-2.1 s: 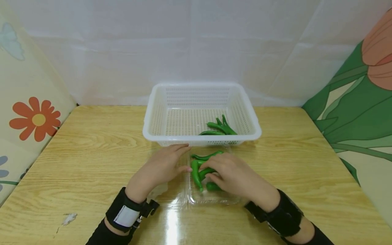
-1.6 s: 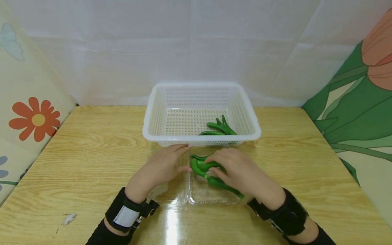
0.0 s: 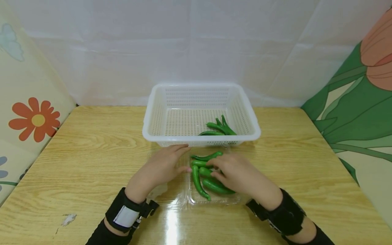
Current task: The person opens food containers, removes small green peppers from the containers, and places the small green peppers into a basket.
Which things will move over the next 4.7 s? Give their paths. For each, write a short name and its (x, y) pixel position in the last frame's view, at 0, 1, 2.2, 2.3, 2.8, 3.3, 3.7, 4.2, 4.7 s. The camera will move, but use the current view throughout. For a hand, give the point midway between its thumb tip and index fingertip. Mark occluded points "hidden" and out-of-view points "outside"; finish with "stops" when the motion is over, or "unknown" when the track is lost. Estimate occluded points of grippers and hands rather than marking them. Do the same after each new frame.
pair of small green peppers: (213, 180) (209, 179) (208, 175) (208, 174) (206, 167) (206, 160) (210, 155) (222, 143) (227, 135)
right hand: (217, 171) (213, 181) (211, 172) (211, 172) (209, 165) (211, 159) (215, 152) (229, 139) (235, 133)

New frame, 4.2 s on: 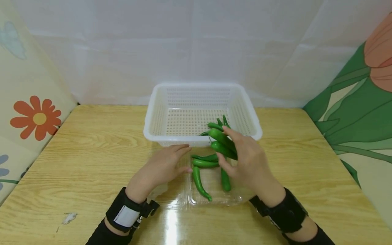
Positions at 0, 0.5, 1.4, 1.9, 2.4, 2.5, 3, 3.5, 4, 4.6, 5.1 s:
pair of small green peppers: (224, 144) (229, 136) (231, 128) (232, 127) (230, 127) (230, 127) (229, 127) (224, 129) stops
right hand: (230, 140) (237, 134) (241, 131) (244, 129) (244, 130) (244, 129) (244, 129) (244, 130) (239, 133) (231, 141) (224, 150)

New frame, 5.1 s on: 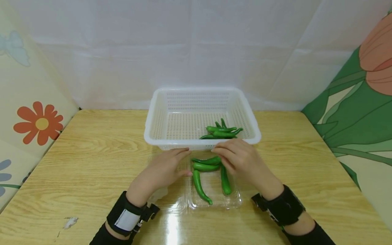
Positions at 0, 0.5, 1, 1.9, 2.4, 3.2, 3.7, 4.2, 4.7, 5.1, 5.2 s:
plump light green pepper: (206, 167) (206, 167) (206, 167) (205, 168) (205, 170) (205, 175) (205, 171) (203, 167) (202, 164) (201, 161) (202, 161)
tapered green pepper: (225, 180) (225, 180) (225, 180) (226, 189) (222, 189) (225, 193) (225, 193) (226, 193) (221, 191) (219, 185) (219, 185)
right hand: (223, 153) (218, 166) (217, 170) (216, 172) (217, 174) (220, 176) (219, 172) (217, 168) (215, 164) (214, 163) (213, 162)

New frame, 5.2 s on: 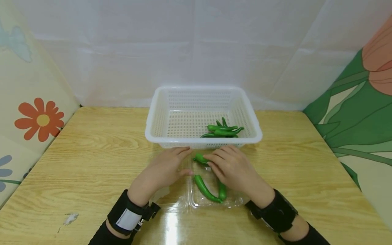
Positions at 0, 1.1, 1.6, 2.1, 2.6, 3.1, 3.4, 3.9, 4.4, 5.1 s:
plump light green pepper: (203, 159) (207, 151) (207, 143) (215, 132) (220, 129) (222, 130) (221, 131) (221, 131) (223, 132) (224, 133)
right hand: (214, 161) (221, 154) (225, 148) (234, 138) (239, 135) (240, 135) (240, 136) (240, 136) (238, 137) (232, 142)

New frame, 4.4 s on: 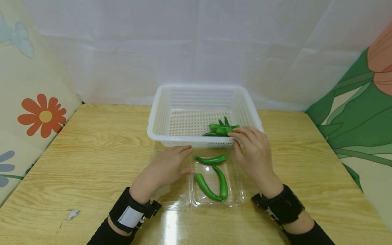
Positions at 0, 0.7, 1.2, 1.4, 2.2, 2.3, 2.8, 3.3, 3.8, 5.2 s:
right hand: (240, 136) (234, 142) (226, 150) (223, 153) (218, 163) (218, 163) (221, 161) (221, 163) stops

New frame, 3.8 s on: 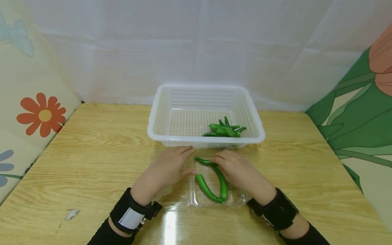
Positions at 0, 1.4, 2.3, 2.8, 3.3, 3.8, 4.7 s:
slender dark green pepper: (208, 163) (211, 167) (212, 166) (211, 162) (212, 160) (216, 153) (233, 138)
right hand: (222, 164) (223, 165) (223, 165) (222, 164) (221, 162) (228, 155) (240, 138)

